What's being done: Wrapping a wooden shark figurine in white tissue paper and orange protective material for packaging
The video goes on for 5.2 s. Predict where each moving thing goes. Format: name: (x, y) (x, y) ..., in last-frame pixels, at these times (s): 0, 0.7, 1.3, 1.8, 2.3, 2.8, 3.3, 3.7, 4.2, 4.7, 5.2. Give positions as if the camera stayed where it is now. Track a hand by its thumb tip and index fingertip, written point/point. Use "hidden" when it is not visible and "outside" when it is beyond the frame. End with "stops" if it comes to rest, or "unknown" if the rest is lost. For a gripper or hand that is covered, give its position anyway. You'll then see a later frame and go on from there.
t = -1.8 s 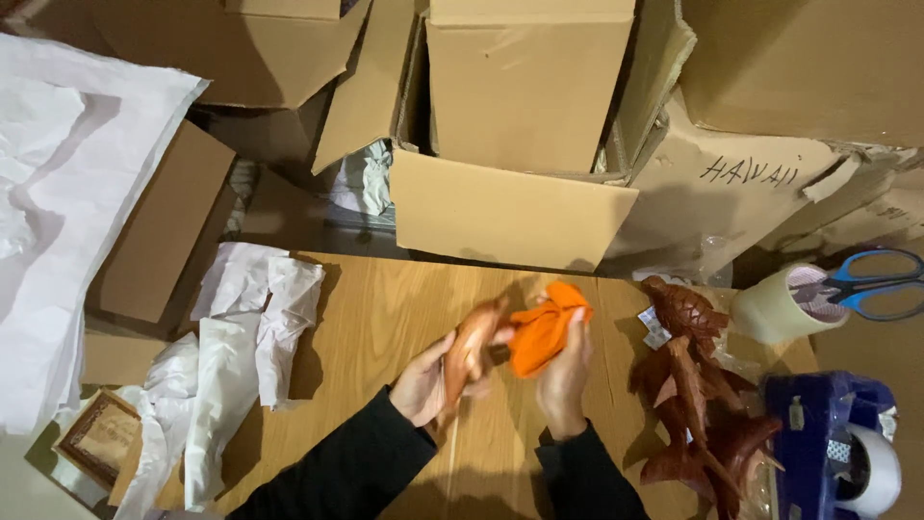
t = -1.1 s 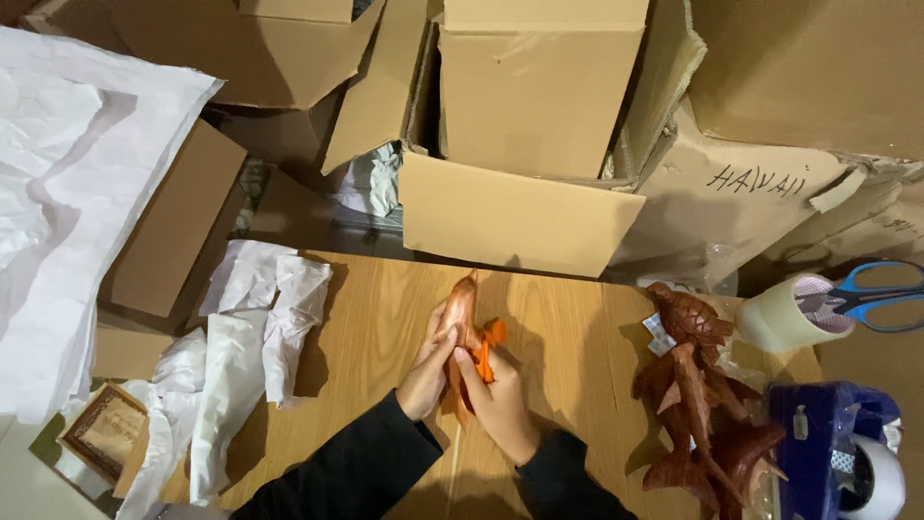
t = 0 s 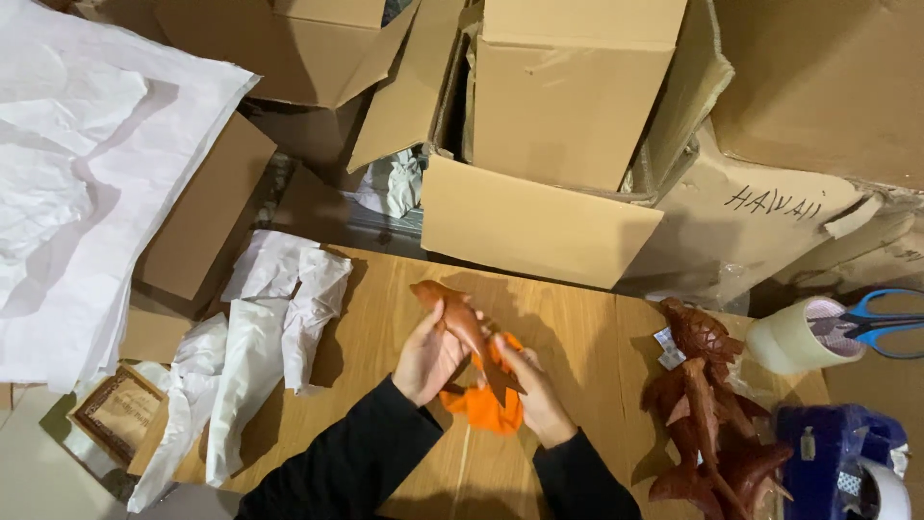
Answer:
carved wooden shark figurine: (465, 329) (461, 369) (457, 357) (461, 363) (476, 380) (513, 383) (505, 404) (499, 397) (460, 363) (467, 378) (491, 384)
orange cloth: (488, 397) (484, 348) (463, 371) (465, 352) (483, 342) (542, 333) (534, 362) (526, 361) (476, 335) (486, 352) (521, 348)
left hand: (438, 302)/(471, 302) (448, 330)/(499, 324) (440, 345)/(475, 327) (468, 347)/(496, 334) (493, 366)/(517, 351) (530, 402)/(533, 343) (521, 388)/(532, 380) (516, 379)/(532, 344) (466, 328)/(479, 315) (478, 339)/(502, 328) (510, 353)/(521, 348)
right hand: (501, 340)/(482, 342) (477, 368)/(472, 339) (459, 390)/(446, 365) (469, 369)/(457, 337) (484, 361)/(474, 325) (543, 317)/(519, 312) (548, 324)/(525, 356) (539, 320)/(518, 349) (477, 364)/(459, 333) (496, 375)/(471, 343) (540, 322)/(519, 359)

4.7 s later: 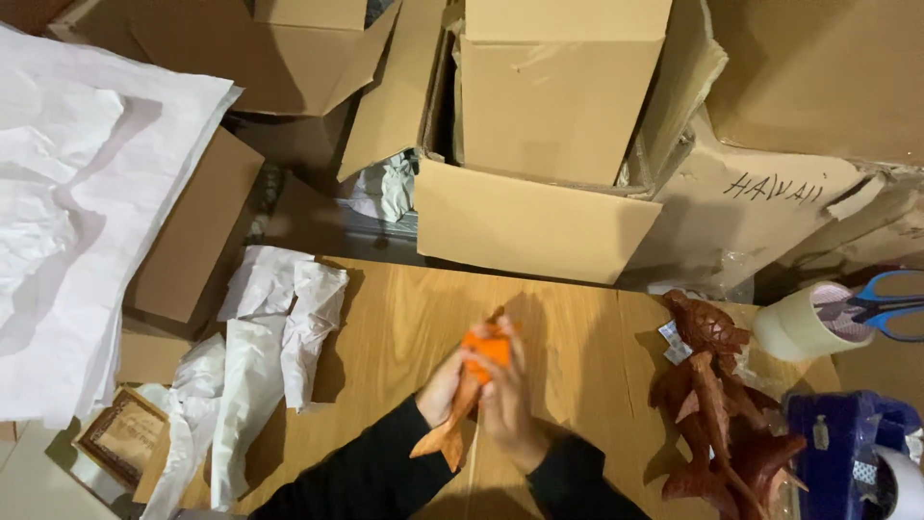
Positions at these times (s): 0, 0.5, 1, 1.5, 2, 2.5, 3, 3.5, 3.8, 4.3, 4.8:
carved wooden shark figurine: (469, 383) (495, 388) (477, 387) (460, 380) (467, 386) (459, 379) (471, 401) (448, 363) (437, 358) (454, 366) (442, 339)
orange cloth: (487, 357) (523, 349) (541, 344) (494, 339) (501, 335) (491, 345) (520, 369) (465, 363) (460, 383) (468, 387) (474, 399)
left hand: (479, 342)/(503, 328) (511, 355)/(523, 348) (505, 348)/(514, 343) (467, 335)/(487, 348) (483, 344)/(494, 352) (469, 336)/(481, 331) (497, 380)/(509, 351) (439, 335)/(437, 301) (432, 343)/(417, 302) (448, 350)/(438, 299) (444, 315)/(428, 278)
right hand: (498, 379)/(471, 348) (540, 321)/(521, 360) (566, 325)/(539, 331) (486, 358)/(474, 317) (490, 352)/(479, 314) (482, 347)/(473, 309) (509, 342)/(518, 368) (479, 365)/(484, 319) (439, 392)/(440, 354) (440, 397)/(432, 377) (445, 389)/(456, 409)

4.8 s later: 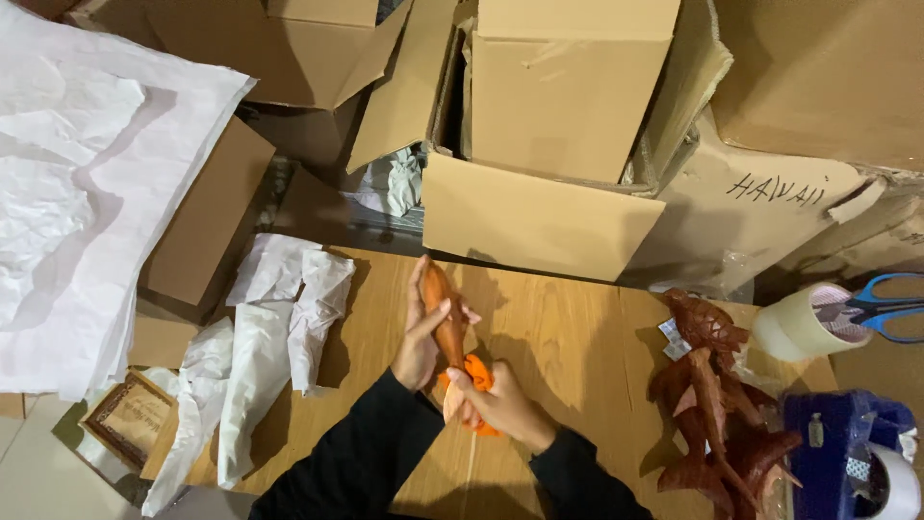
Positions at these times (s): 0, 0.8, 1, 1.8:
orange cloth: (475, 386) (491, 389) (497, 392) (486, 346)
left hand: (449, 303)/(434, 267) (438, 282)/(441, 282) (430, 279)/(432, 282) (461, 312)/(459, 309)
right hand: (448, 375)/(458, 396) (463, 355)/(469, 357) (469, 355)/(484, 364) (470, 361)/(499, 313)

